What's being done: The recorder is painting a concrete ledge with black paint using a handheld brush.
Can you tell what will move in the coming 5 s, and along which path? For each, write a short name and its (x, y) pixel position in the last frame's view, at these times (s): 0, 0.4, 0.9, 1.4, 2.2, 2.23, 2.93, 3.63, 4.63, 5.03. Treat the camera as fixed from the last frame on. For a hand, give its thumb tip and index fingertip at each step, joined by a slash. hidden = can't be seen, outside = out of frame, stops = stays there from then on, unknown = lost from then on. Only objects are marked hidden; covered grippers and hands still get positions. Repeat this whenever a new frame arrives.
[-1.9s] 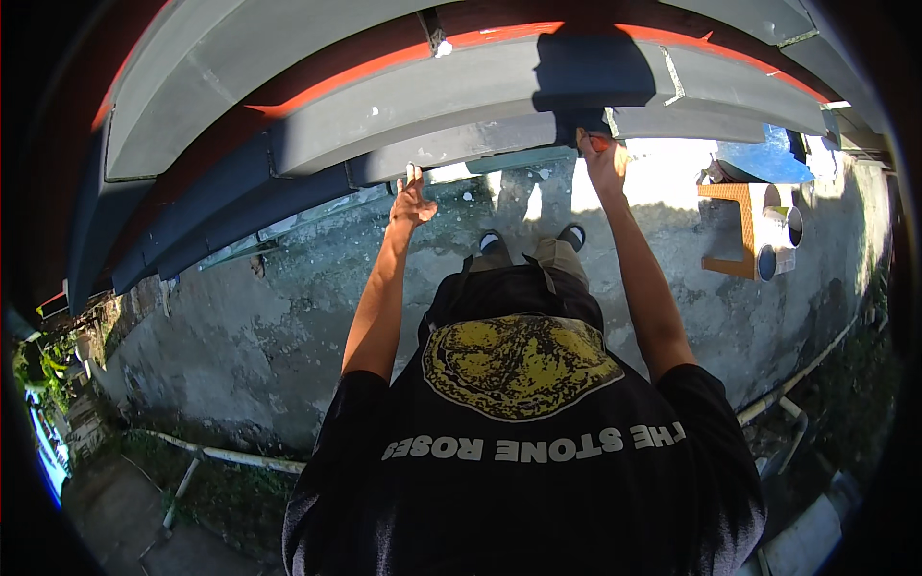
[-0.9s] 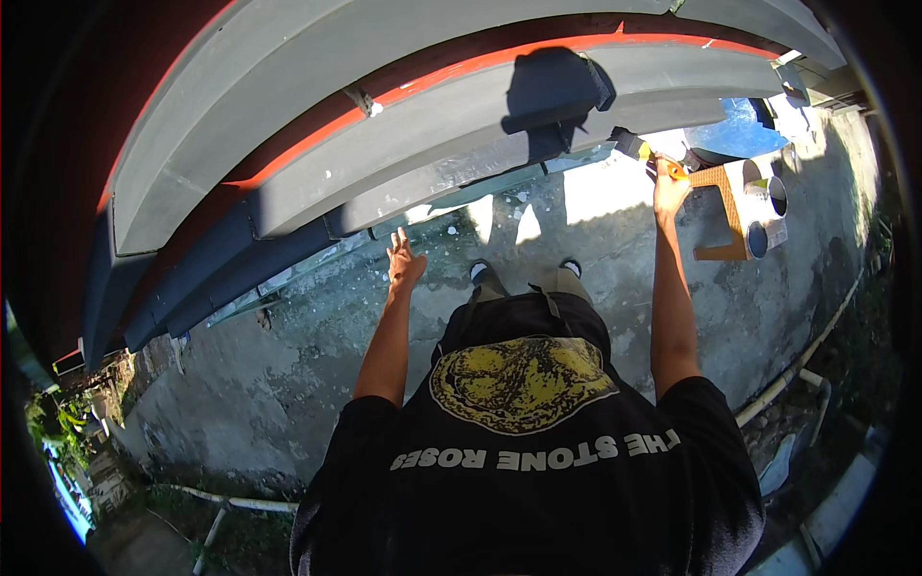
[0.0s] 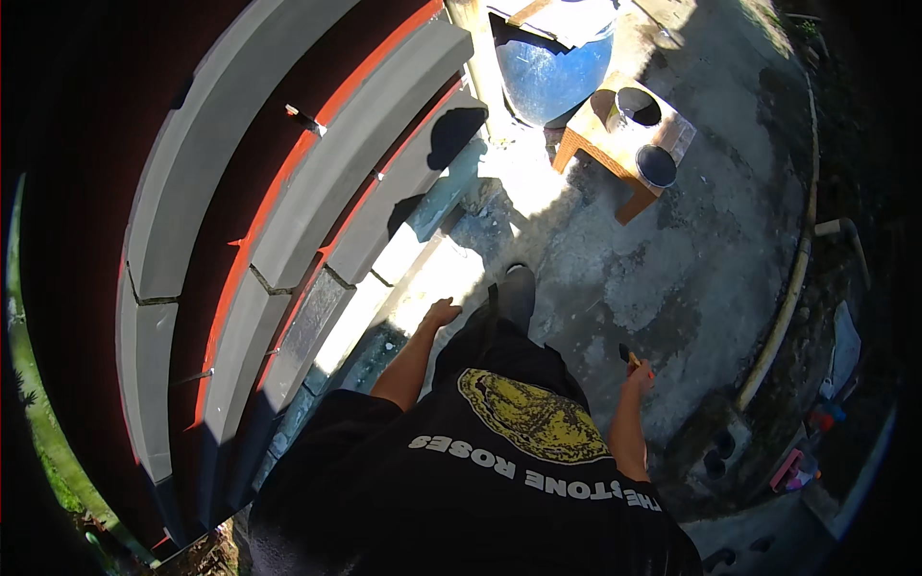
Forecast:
paintbrush with orange handle: (632, 360) (661, 363) (682, 254) (662, 181) (667, 178) (669, 178) (662, 191) (675, 190) (509, 180) (333, 324)
left hand: (461, 311)/(452, 300) (521, 258)/(512, 254) (575, 217)/(566, 211) (626, 192)/(624, 166) (624, 196)/(625, 169) (624, 196)/(625, 169) (624, 193)/(625, 170) (581, 221)/(571, 213) (501, 425)/(503, 424) (440, 435)/(439, 433)
right hand: (645, 358)/(639, 363) (671, 359)/(664, 364) (682, 260)/(686, 256) (665, 189)/(666, 182) (670, 182)/(670, 178) (671, 181)/(671, 177) (671, 188)/(666, 194) (683, 194)/(679, 197) (523, 177)/(516, 176) (327, 326)/(330, 322)

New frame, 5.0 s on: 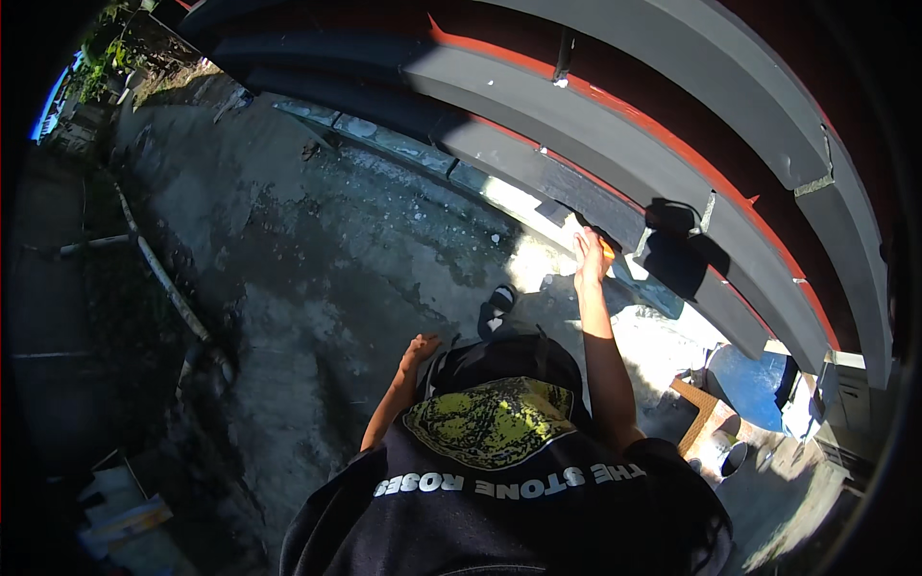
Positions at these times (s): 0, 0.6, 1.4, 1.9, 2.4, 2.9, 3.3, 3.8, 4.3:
paintbrush with orange handle: (591, 238) (599, 209) (586, 204) (559, 186) (521, 158) (485, 140) (518, 159) (566, 187) (561, 187)
left hand: (442, 343)/(440, 338) (423, 234)/(421, 222) (424, 163)/(429, 134) (421, 167)/(434, 141) stops
right hand: (589, 232)/(589, 232) (596, 202)/(600, 205) (573, 192)/(575, 196) (549, 173)/(552, 179) (517, 153)/(522, 157) (488, 141)/(495, 145) (514, 158)/(518, 157) (565, 181)/(567, 182) (565, 184)/(565, 191)

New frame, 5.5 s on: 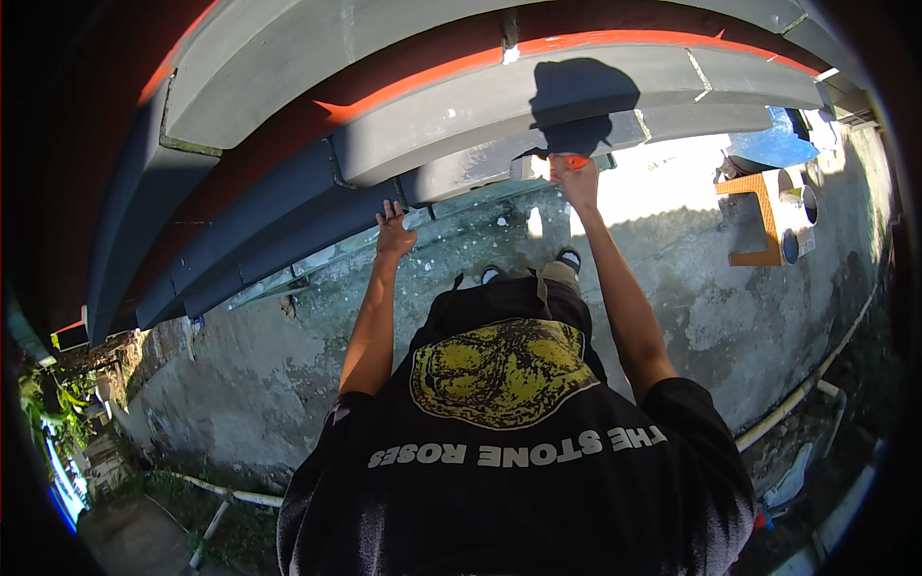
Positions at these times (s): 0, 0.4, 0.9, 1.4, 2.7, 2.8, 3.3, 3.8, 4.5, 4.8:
paintbrush with orange handle: (553, 164) (557, 169) (554, 146) (495, 165) (434, 187) (457, 175) (503, 184) (515, 158) (469, 181) (519, 164)
right hand: (559, 159)/(555, 157) (561, 160)/(558, 160) (545, 145)/(545, 148) (490, 165)/(496, 166) (444, 183)/(447, 182) (462, 176)/(464, 173) (508, 181)/(512, 177) (516, 159)/(518, 154) (471, 185)/(473, 180) (515, 162)/(517, 160)

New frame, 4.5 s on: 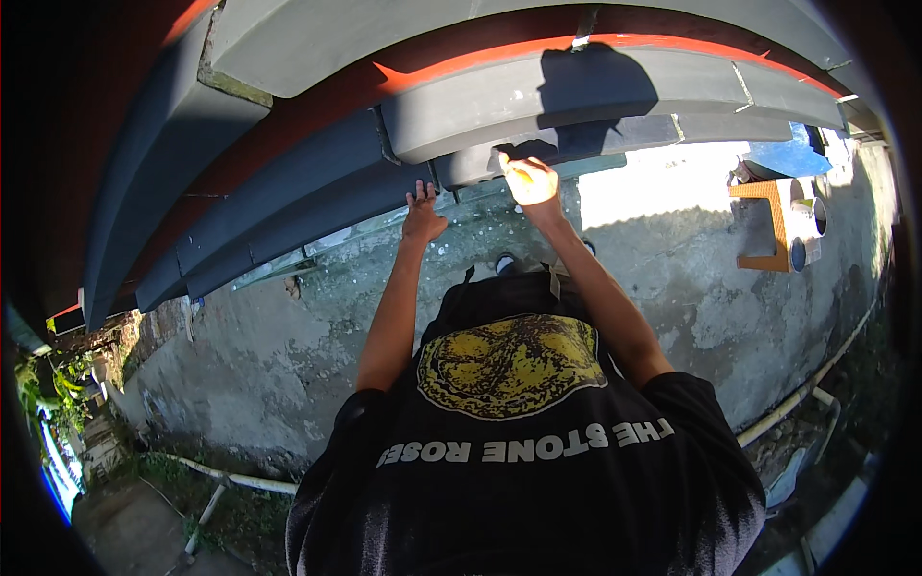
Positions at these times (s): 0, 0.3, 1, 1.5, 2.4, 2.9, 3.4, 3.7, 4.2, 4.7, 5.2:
paintbrush with orange handle: (511, 167) (561, 154) (493, 175) (479, 174) (493, 162) (552, 145) (630, 130) (487, 158) (488, 165) (490, 168) (506, 164)
right hand: (513, 172)/(515, 167) (558, 152)/(559, 149) (501, 177)/(503, 176) (487, 171)/(492, 170) (499, 157)/(504, 158) (550, 141)/(554, 139) (608, 123)/(613, 121) (503, 151)/(505, 149) (490, 163)/(493, 162) (490, 173)/(495, 170) (503, 165)/(506, 163)

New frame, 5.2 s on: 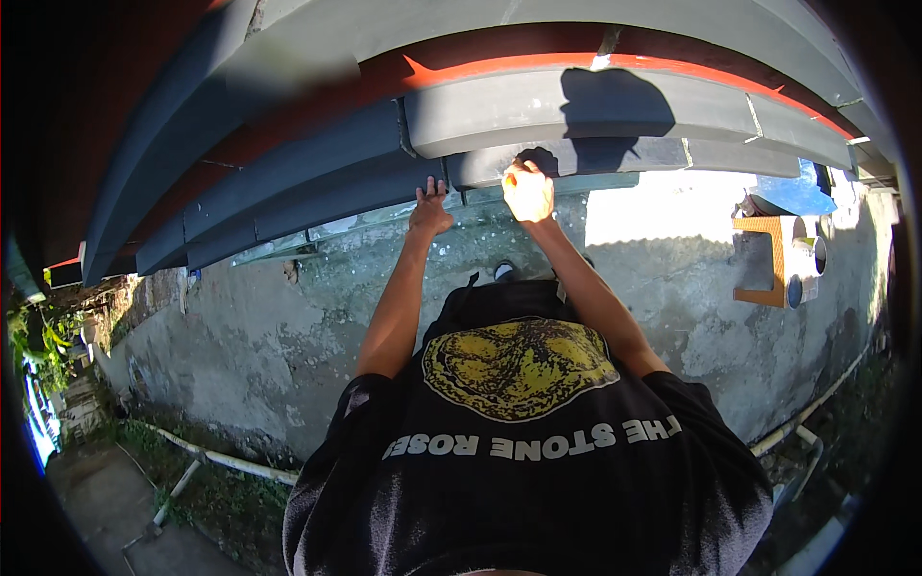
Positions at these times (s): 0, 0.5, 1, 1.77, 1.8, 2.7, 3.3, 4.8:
paintbrush with orange handle: (514, 171) (497, 156) (512, 152) (505, 155) (502, 154) (578, 143) (547, 151) (525, 149)
right hand: (512, 172)/(515, 170) (495, 146)/(497, 149) (516, 145)/(516, 148) (497, 150)/(507, 150) (492, 152)/(502, 151) (560, 138)/(569, 141) (532, 151)/(538, 149) (523, 138)/(531, 132)

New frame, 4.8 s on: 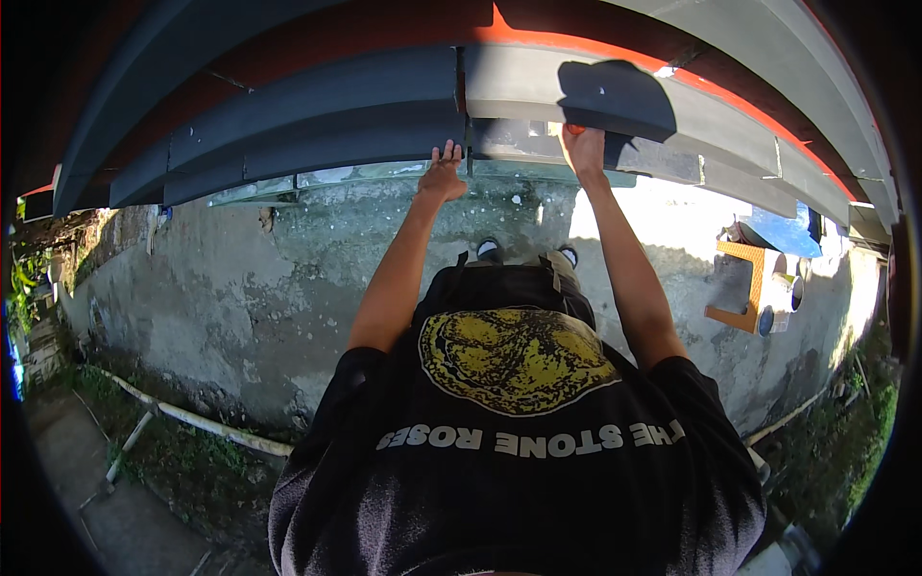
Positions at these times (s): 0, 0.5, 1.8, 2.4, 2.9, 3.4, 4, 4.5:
paintbrush with orange handle: (559, 130) (554, 140) (504, 162) (564, 155) (586, 161) (498, 155) (500, 156) (465, 139)
left hand: (461, 182)/(460, 146) (462, 183)/(459, 146) (459, 183)/(458, 145) (459, 185)/(458, 147) (459, 185)/(457, 149) (457, 177)/(450, 145) (506, 158)/(498, 152) (482, 139)/(480, 141)
right hand: (560, 119)/(568, 115) (557, 135)/(558, 131) (510, 158)/(516, 162) (564, 151)/(567, 150) (582, 157)/(586, 157) (504, 158)/(507, 154) (510, 170)/(518, 139) (579, 217)/(585, 198)

